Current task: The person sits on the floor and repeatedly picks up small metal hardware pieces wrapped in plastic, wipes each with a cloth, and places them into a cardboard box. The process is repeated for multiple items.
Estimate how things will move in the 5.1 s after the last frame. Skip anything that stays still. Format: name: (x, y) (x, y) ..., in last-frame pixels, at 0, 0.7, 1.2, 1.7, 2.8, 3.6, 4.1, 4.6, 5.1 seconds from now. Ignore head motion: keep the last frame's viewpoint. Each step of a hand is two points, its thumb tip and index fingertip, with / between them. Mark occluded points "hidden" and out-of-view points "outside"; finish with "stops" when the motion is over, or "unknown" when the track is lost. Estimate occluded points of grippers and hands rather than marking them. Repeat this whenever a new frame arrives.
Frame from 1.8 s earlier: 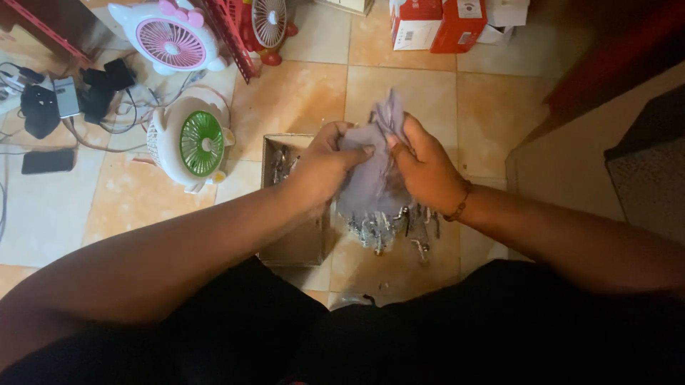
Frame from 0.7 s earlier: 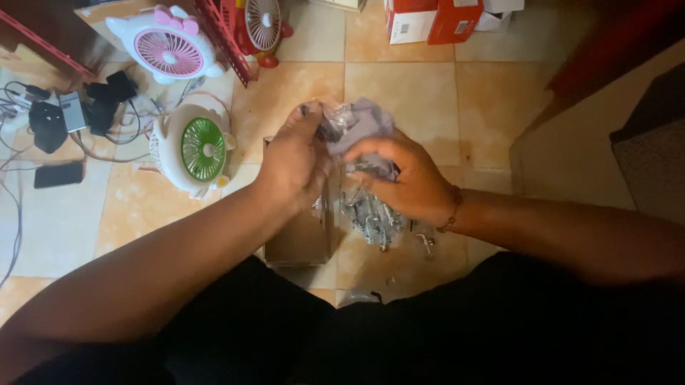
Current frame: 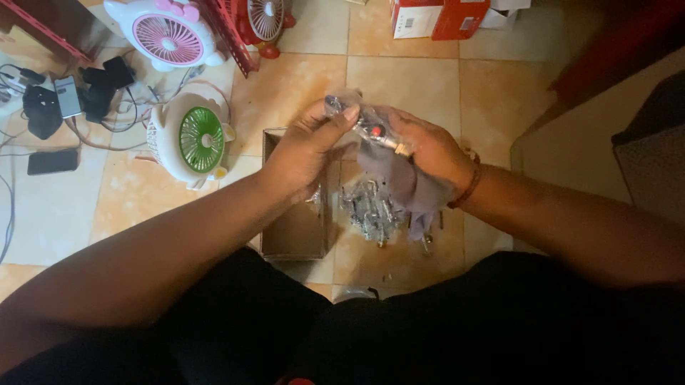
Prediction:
grey-purple cloth: (405, 180) (384, 93) (349, 156) (355, 194) (511, 205) (504, 191) (506, 189) (497, 182) (492, 183)
plastic-wrapped metal tap: (367, 126) (350, 151) (325, 157) (364, 133) (377, 158) hidden hidden hidden hidden
left hand: (357, 111)/(359, 109) (347, 125)/(356, 129) (351, 134)/(358, 146) (371, 130)/(363, 109) (379, 147)/(375, 147) (388, 206)/(398, 201) (337, 169)/(322, 157) (287, 167)/(297, 171) (301, 168)/(296, 168)
right hand: (388, 124)/(364, 123) (392, 162)/(378, 153) (386, 206)/(349, 199) (382, 158)/(371, 110) (444, 184)/(445, 170) (449, 178)/(448, 166) (442, 177)/(446, 163) (436, 170)/(441, 157) (438, 175)/(433, 161)

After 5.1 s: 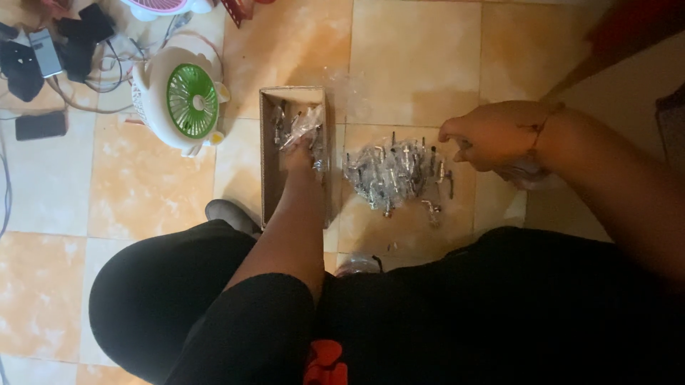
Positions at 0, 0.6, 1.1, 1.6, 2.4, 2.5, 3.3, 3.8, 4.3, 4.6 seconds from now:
grey-purple cloth: (524, 174) (528, 174) (443, 123) (433, 74) (385, 191) (382, 187) (390, 127) (415, 80) (416, 114) (480, 73)
plastic-wrapped metal tap: (303, 126) (304, 123) (314, 76) (379, 126) (352, 140) (357, 137) (365, 145) (399, 147) (384, 184) (383, 164)
left hand: (307, 140)/(301, 140) (286, 134)/(292, 132) (301, 62)/(310, 36) (355, 108)/(361, 99) (373, 150)/(371, 130) (378, 151)/(366, 121) (349, 100)/(382, 117) (402, 154)/(417, 135) (393, 169)/(397, 203) (381, 189)/(391, 169)
right hand: (462, 162)/(457, 144) (459, 156)/(455, 136) (457, 116)/(449, 83) (455, 140)/(448, 125) (383, 185)/(388, 128) (388, 176)/(394, 153) (419, 104)/(412, 118) (438, 102)/(403, 89) (413, 127)/(409, 128) (462, 86)/(473, 54)

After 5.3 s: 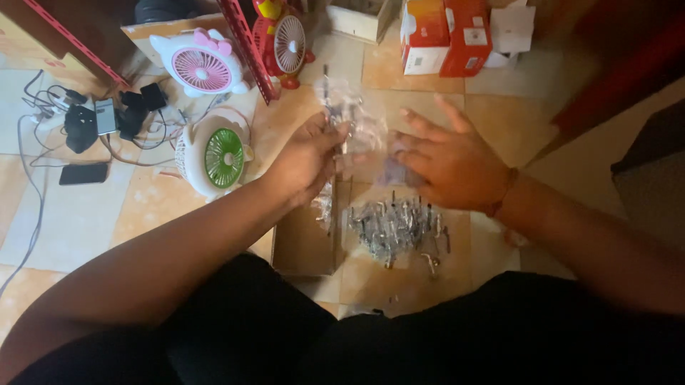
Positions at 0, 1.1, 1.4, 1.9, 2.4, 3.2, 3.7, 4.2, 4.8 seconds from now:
grey-purple cloth: (398, 166) (429, 180) (426, 179) (420, 186) (421, 190) (408, 191) (410, 147) (404, 121) (368, 174)
open cardboard box: (304, 219) (304, 219) (304, 219) (304, 219) (317, 205) (322, 222) stops
plastic-wrapped metal tap: (345, 120) (374, 212) (374, 211) hidden hidden hidden hidden hidden hidden
plastic-wrapped metal tap: hidden hidden hidden (309, 184) (319, 192) (321, 199) (361, 176) (378, 174) (368, 224)
left hand: (348, 125)/(348, 119) (366, 215)/(363, 212) (363, 218)/(372, 204) (319, 201)/(316, 201) (325, 203)/(332, 200) (316, 200)/(314, 192) (353, 186)/(361, 172) (375, 178)/(382, 162) (381, 188)/(389, 172)
right hand: (417, 178)/(398, 162) (442, 183)/(433, 176) (437, 185)/(430, 176) (439, 191)/(422, 180) (431, 193)/(422, 187) (417, 197)/(423, 191) (422, 154)/(421, 137) (405, 143)/(420, 148) (396, 226)/(363, 199)

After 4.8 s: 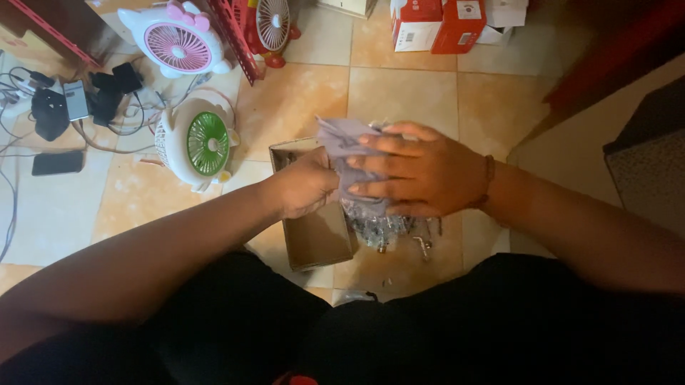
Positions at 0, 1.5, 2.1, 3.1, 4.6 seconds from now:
grey-purple cloth: (355, 160) (387, 135) (371, 157) (382, 158) (389, 179)
plastic-wrapped metal tap: (359, 212) (358, 152) (351, 168) (358, 150) (368, 159)
left hand: (370, 174)/(379, 157) (370, 160)/(360, 134) (354, 148)/(353, 157) (374, 167)/(368, 149) (361, 152)/(354, 167)
right hand: (387, 215)/(352, 187) (401, 120)/(381, 140) (388, 177)/(370, 145) (372, 153)/(371, 143) (395, 129)/(383, 142)

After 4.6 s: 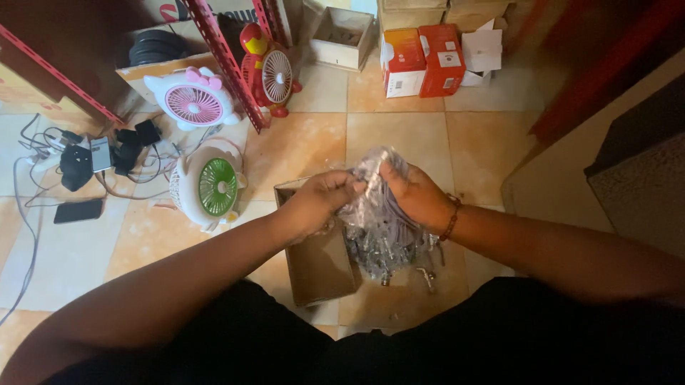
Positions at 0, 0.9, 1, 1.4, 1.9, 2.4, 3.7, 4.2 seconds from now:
grey-purple cloth: (387, 209) (391, 235) (399, 239) (425, 236) (425, 207) (417, 210) (418, 204) (418, 202)
plastic-wrapped metal tap: (367, 190) (352, 204) (354, 201) (364, 211) (381, 212) (366, 229) hidden hidden
left hand: (360, 184)/(355, 198) (353, 201)/(349, 194) (352, 205)/(352, 196) (350, 198)/(348, 192) (369, 194)/(363, 199) (375, 248)/(365, 251) (332, 217)/(320, 213) (318, 210)/(307, 207)
right hand: (390, 163)/(381, 176) (367, 226)/(369, 225) (372, 228)/(376, 225) (417, 230)/(419, 229) (426, 210)/(432, 205) (421, 213)/(427, 207) (429, 206)/(432, 203) (425, 209)/(430, 203)

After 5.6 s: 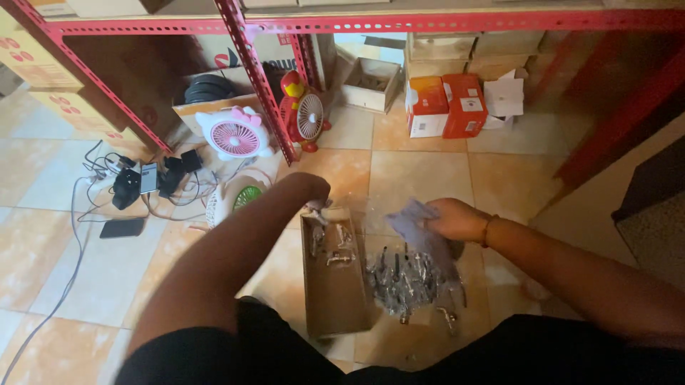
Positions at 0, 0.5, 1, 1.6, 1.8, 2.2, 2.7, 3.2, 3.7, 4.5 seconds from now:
grey-purple cloth: (420, 227) (376, 194) (375, 242) (377, 223) (388, 212) (419, 191) (398, 185) (389, 242) (354, 217) (394, 237)
plastic-wrapped metal tap: (319, 214) (374, 229) (368, 234) (361, 240) (374, 232) (375, 205) (381, 208) (352, 172) (343, 181) (365, 199)
left hand: (324, 211)/(312, 207) (381, 224)/(381, 214) (358, 254)/(367, 248) (376, 225)/(376, 208) (385, 223)/(382, 204) (369, 197)/(365, 186) (385, 204)/(377, 184) (345, 164)/(335, 156) (350, 179)/(346, 178) (352, 178)/(345, 178)
right hand: (422, 223)/(426, 223) (396, 213)/(386, 194) (387, 254)/(367, 204) (394, 235)/(393, 216) (398, 210)/(394, 200) (417, 178)/(412, 177) (381, 220)/(378, 200) (384, 217)/(384, 234) (385, 220)/(360, 201) (413, 236)/(421, 227)

